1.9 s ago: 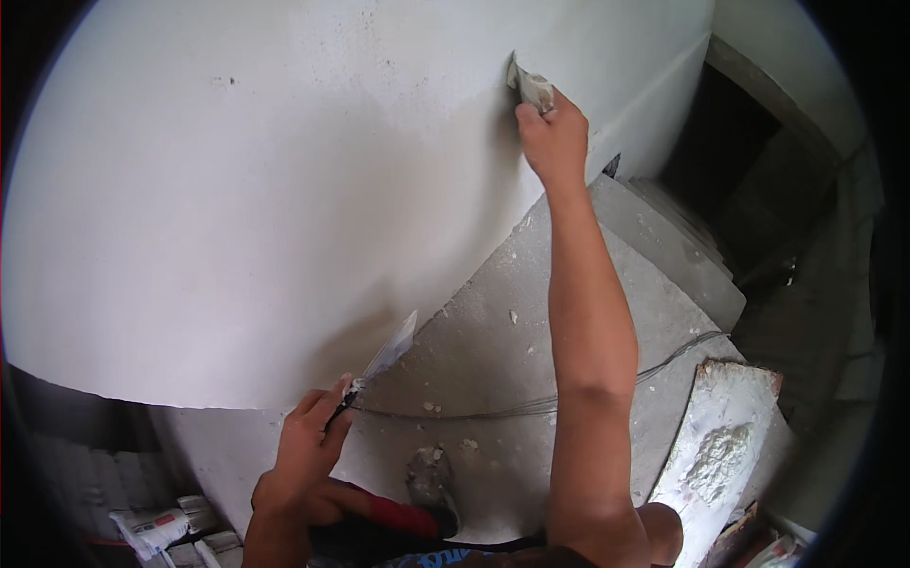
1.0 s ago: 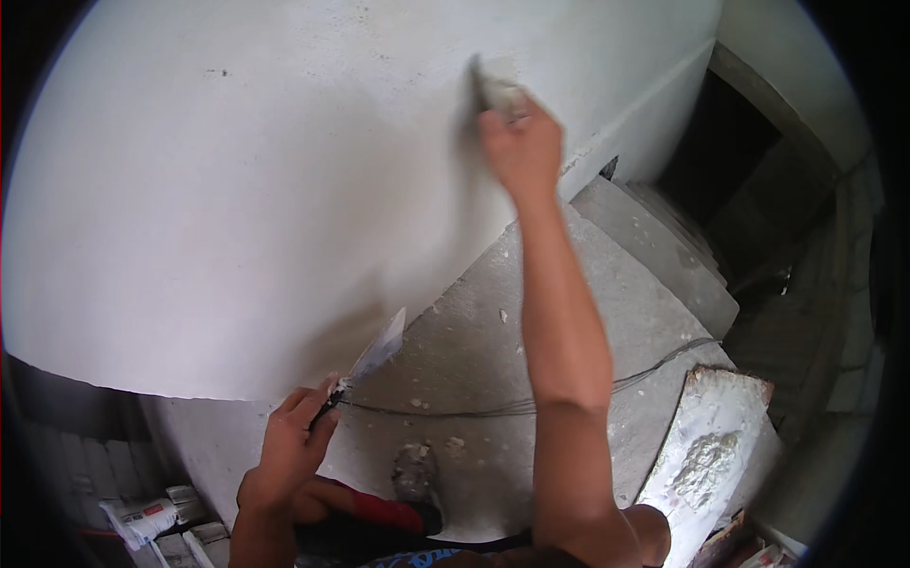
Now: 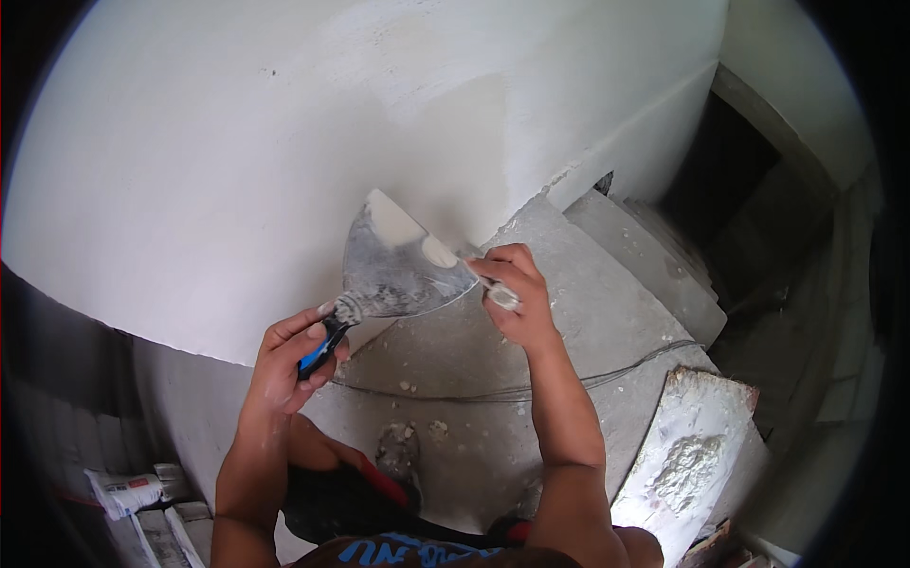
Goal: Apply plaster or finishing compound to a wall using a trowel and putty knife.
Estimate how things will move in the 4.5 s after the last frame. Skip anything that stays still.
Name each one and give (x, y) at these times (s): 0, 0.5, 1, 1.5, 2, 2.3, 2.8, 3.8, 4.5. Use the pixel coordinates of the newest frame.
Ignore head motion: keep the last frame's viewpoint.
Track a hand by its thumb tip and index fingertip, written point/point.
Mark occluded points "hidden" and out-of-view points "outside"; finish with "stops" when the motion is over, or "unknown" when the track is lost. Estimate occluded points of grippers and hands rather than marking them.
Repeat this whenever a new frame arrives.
rectangular plastering trowel with wooden handle: (492, 288) (458, 318) (536, 155) (459, 107) (506, 80) (393, 161) (462, 156) (591, 217) (673, 530)
putty knife with black and blue handle: (387, 274) (429, 280) (393, 317) (382, 318) (382, 322) (389, 315) (380, 320) (448, 325) (612, 480)
left hand: (316, 326)/(336, 305) (372, 339)/(382, 304) (361, 360)/(365, 325) (347, 365)/(350, 330) (346, 368)/(351, 336) (353, 361)/(357, 328) (345, 370)/(347, 335) (400, 338)/(413, 333) (586, 480)/(582, 479)
right hand: (488, 294)/(473, 264) (507, 268)/(482, 259) (551, 158)/(549, 142) (453, 133)/(465, 104) (504, 95)/(507, 81) (399, 180)/(393, 144) (449, 188)/(432, 159) (594, 207)/(603, 189) (666, 542)/(674, 535)

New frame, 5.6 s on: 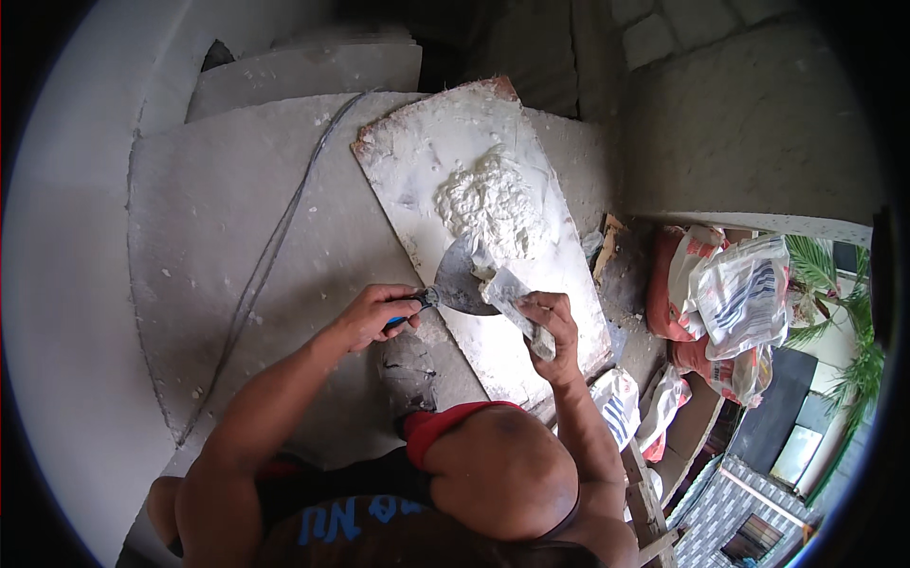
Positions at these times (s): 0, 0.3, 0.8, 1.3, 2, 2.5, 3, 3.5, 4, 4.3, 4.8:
rectangular plastering trowel with wooden handle: (516, 308) (543, 304) (520, 302) (543, 279) hidden hidden hidden hidden (25, 312) (77, 164) (68, 286)
putty knife with black and blue handle: (458, 284) (478, 278) (500, 297) (454, 232) (208, 426) (176, 447) (145, 409) (34, 359) hidden hidden (30, 298)
left hand: (416, 304)/(425, 304) (419, 303)/(434, 295) (429, 320)/(457, 295) (393, 282)/(417, 246) (220, 478)/(199, 436) (185, 481)/(180, 463) (158, 455)/(152, 436) (59, 422)/(61, 394) (62, 450)/(61, 416) (64, 464)/(45, 418) (70, 389)/(36, 369)
right hand: (521, 334)/(518, 307) (544, 319)/(542, 292) (527, 297)/(511, 282) (577, 285)/(542, 254) unknown

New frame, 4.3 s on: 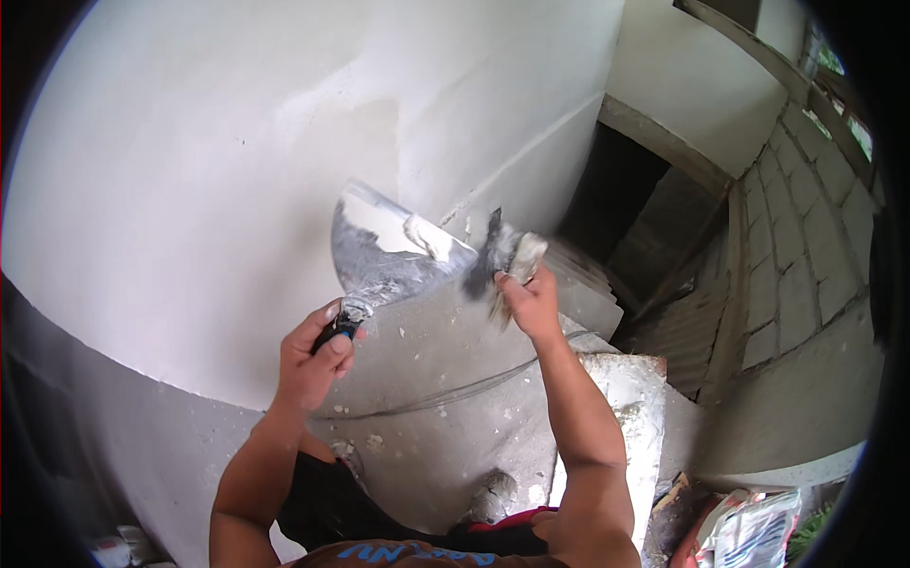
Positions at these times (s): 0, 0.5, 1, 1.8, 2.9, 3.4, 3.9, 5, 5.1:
rectangular plastering trowel with wooden handle: (503, 263) (456, 300) (413, 116) (313, 164) (435, 290) (453, 293) (522, 271) (407, 92) (409, 91)
putty knife with black and blue handle: (384, 263) (416, 266) (374, 385) (377, 372) (323, 250) (412, 275) (377, 242) (379, 372) (378, 371)
left hand: (342, 338)/(353, 308) (365, 321)/(377, 289) (352, 398)/(372, 371) (335, 406)/(356, 381) (298, 322)/(301, 289) (350, 324)/(367, 299) (339, 305)/(343, 278) (342, 390)/(351, 376) (339, 391)/(347, 377)
right hand: (498, 279)/(495, 258) (487, 272)/(470, 262) (417, 120)/(415, 110) (316, 184)/(318, 165) (444, 282)/(442, 269) (480, 268)/(460, 260) (562, 267)/(541, 234) (409, 89)/(414, 85) (406, 88)/(412, 85)

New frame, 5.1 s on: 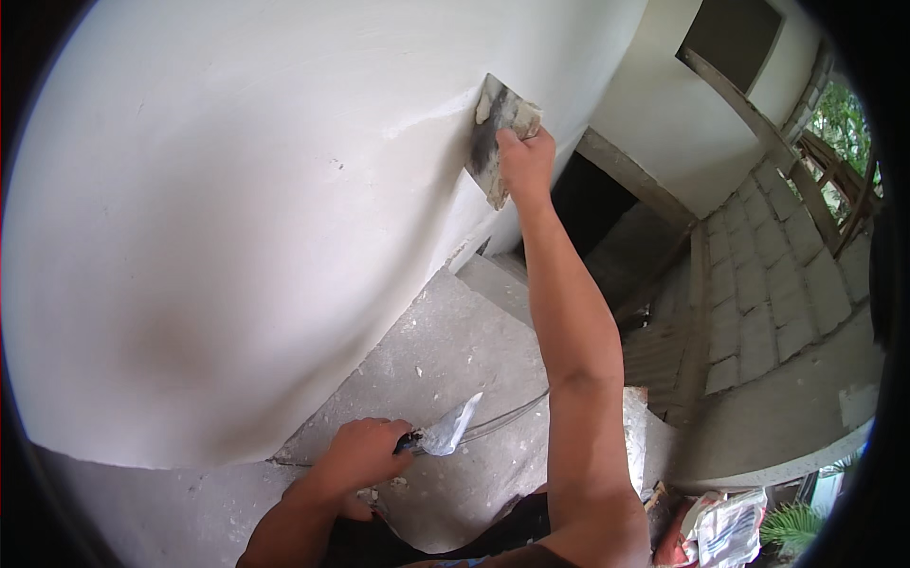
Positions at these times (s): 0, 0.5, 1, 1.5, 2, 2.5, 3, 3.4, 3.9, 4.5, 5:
rectangular plastering trowel with wooden handle: (500, 135) (399, 173) (501, 96) (453, 153) (492, 163) (449, 144) (377, 223) (388, 252) (425, 141) (525, 84) (422, 145)
putty knife with black and blue handle: (442, 432) (444, 436) (426, 436) (427, 435) (433, 440) (419, 443) (431, 443) (427, 447) (421, 447) stops
left hand: (404, 458)/(404, 439) (395, 463)/(401, 444) (384, 466)/(386, 445) (389, 465)/(388, 445) (396, 465)/(395, 447) (375, 468)/(376, 450) (384, 469)/(388, 451) (388, 469)/(388, 453) (376, 472)/(382, 452) (377, 467)/(376, 451) (376, 466)/(380, 444)
right hand: (502, 132)/(502, 127) (404, 200)/(410, 179) (498, 126)/(494, 92) (453, 183)/(431, 149) (498, 188)/(493, 159) (443, 158)/(440, 140) (371, 254)/(333, 244) (381, 273)/(348, 259) (404, 176)/(385, 141) (511, 106)/(518, 79) (432, 162)/(401, 132)

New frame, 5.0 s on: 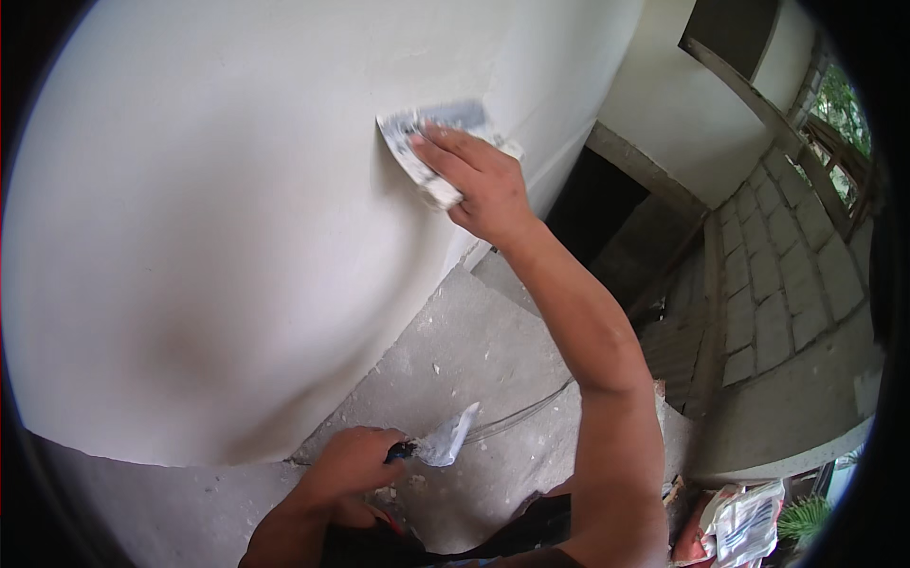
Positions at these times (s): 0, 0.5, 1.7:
rectangular plastering trowel with wooden handle: (444, 146) (369, 120) (533, 318)
putty knife with black and blue handle: (442, 440) (447, 440) (462, 306)
left hand: (401, 463)/(404, 442) (405, 461)/(404, 443) (421, 380)/(427, 363)
right hand: (454, 163)/(423, 134) (398, 167)/(388, 111) (548, 333)/(535, 308)

